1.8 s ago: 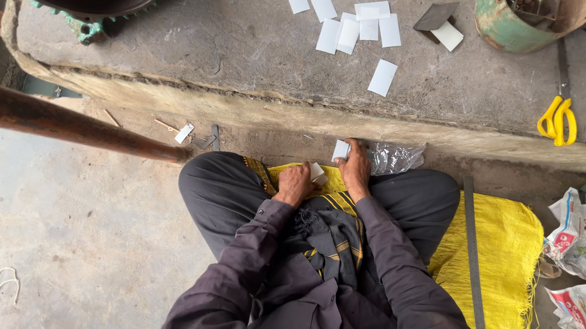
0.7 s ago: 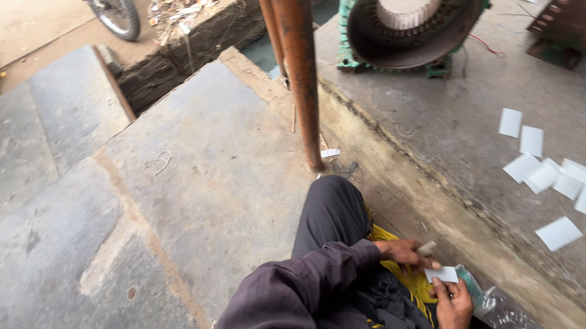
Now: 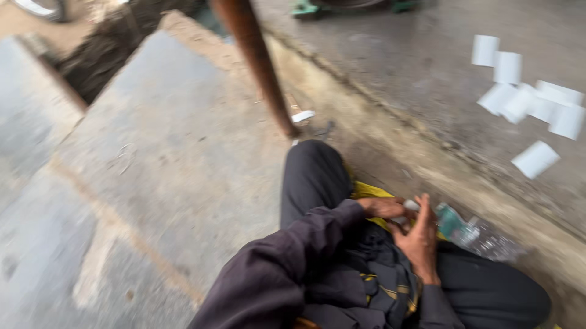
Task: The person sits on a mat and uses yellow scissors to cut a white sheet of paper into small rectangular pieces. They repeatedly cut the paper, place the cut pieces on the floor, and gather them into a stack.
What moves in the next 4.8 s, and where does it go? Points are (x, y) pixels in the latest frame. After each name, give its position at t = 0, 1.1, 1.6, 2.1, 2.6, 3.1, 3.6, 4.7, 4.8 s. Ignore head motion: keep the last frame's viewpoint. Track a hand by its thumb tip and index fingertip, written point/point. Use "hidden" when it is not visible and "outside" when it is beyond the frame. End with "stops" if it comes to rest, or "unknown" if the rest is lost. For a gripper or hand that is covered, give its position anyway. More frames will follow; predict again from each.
stack of white paper pieces: (411, 207) (467, 90) (464, 101) (467, 99) (470, 104) (470, 107) (474, 110) (473, 104) (472, 106)
white paper piece: (485, 50) (477, 60) hidden hidden hidden hidden hidden hidden hidden
white paper piece: (507, 68) (488, 78) (501, 91) (509, 92) (509, 92) (507, 91) (509, 92) (504, 97) (503, 97)
white paper piece: (518, 103) (518, 103) (518, 103) (518, 103) (518, 103) (518, 103) (518, 103) (495, 106) (494, 106)
white paper piece: (559, 93) (531, 97) (523, 92) (565, 152) (533, 156) outside outside hidden hidden
white paper piece: (567, 121) (567, 121) (567, 121) (567, 121) (567, 121) (567, 121) (567, 121) (518, 108) (516, 107)
white paper piece: (536, 159) (536, 159) (536, 159) (536, 159) (517, 164) (577, 132) (572, 123) hidden hidden
left hand: (409, 224)/(413, 228) (480, 95)/(474, 75) (477, 113)/(486, 83) (471, 102)/(470, 90) (473, 111)/(477, 87) (482, 119)/(482, 98) (466, 115)/(488, 95) (480, 116)/(492, 90) (481, 115)/(494, 86)
right hand: (389, 225)/(427, 197) (529, 111)/(535, 94) (523, 99)/(538, 80) (554, 161)/(565, 137) (516, 167)/(540, 148) outside (573, 116)/outside (520, 98)/(545, 85) (518, 95)/(542, 83)

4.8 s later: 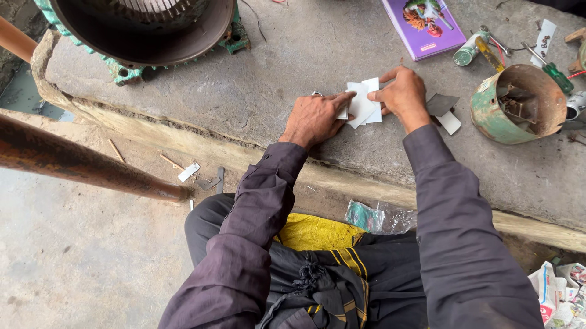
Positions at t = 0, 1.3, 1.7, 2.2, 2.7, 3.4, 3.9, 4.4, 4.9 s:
stack of white paper pieces: (342, 113) (327, 92) (359, 168) (356, 222) (342, 228) (286, 265) (304, 258) (335, 240) (346, 249)
white paper piece: (449, 122) (449, 122) (449, 122) (449, 122) (449, 122) (443, 124) (444, 161) hidden hidden
left hand: (351, 120)/(352, 92) (337, 86)/(329, 82) (358, 152)/(371, 163) (366, 218)/(374, 215) (354, 229)/(363, 235) (303, 255)/(294, 281) (316, 243)/(316, 255) (345, 235)/(353, 225) (362, 262)/(363, 258)
right hand: (371, 95)/(384, 80) (373, 118)/(369, 98) (360, 164)/(368, 136) (355, 271)/(375, 204) (368, 249)/(391, 195) (438, 137)/(463, 114) (441, 172)/(452, 160) (351, 258)/(378, 221) (350, 298)/(372, 237)

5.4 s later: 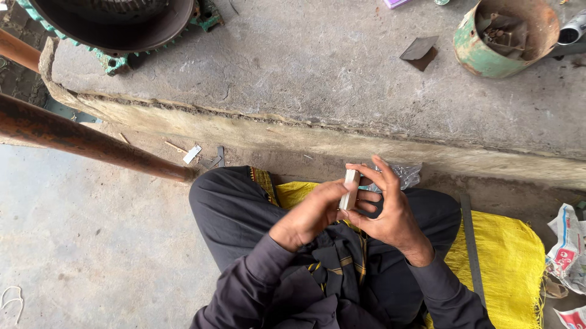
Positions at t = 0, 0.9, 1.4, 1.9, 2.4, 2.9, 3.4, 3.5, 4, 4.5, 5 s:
stack of white paper pieces: (349, 189) (357, 97) (359, 97) (366, 111) (355, 95) (357, 96) (356, 95) (356, 104) (337, 209) (323, 205) (320, 212)
clear plastic bag: (406, 175) (406, 175) (406, 175) (406, 175) (406, 175) (406, 175) (406, 175) (406, 175) (406, 175) (413, 171) (384, 168)
small green packet: (369, 184) (369, 184) (369, 184) (369, 184) (369, 184) (369, 184) (369, 184) (369, 184) (369, 184) (367, 172) (306, 179)
left hand: (348, 186)/(367, 189) (345, 99)/(349, 73) (344, 104)/(351, 77) (366, 134)/(373, 98) (361, 115)/(353, 84) (361, 117)/(356, 87) (362, 118)/(357, 90) (363, 125)/(364, 101) (336, 223)/(341, 215) (325, 215)/(328, 204) (320, 224)/(327, 216)
right hand: (344, 214)/(373, 158) (363, 106)/(378, 82) (363, 104)/(381, 78) (372, 127)/(365, 115) (394, 97)/(413, 64) (358, 144)/(359, 78) (407, 103)/(420, 69) (427, 116)/(443, 85) (374, 191)/(366, 180) (361, 176)/(395, 171) (413, 176)/(410, 164)

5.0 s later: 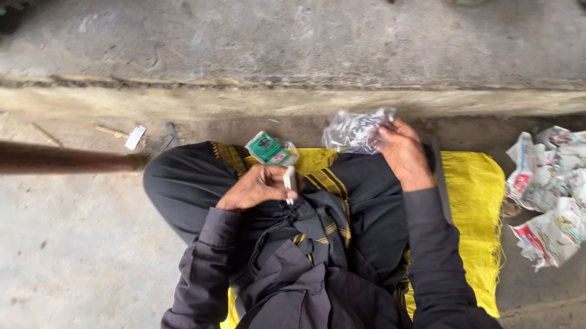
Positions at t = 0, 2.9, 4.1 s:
stack of white paper pieces: (290, 184) hidden (317, 237)
small green packet: (270, 150) outside hidden
right hand: (384, 130)/(380, 117) (123, 242)/(112, 230) (358, 238)/(349, 205)

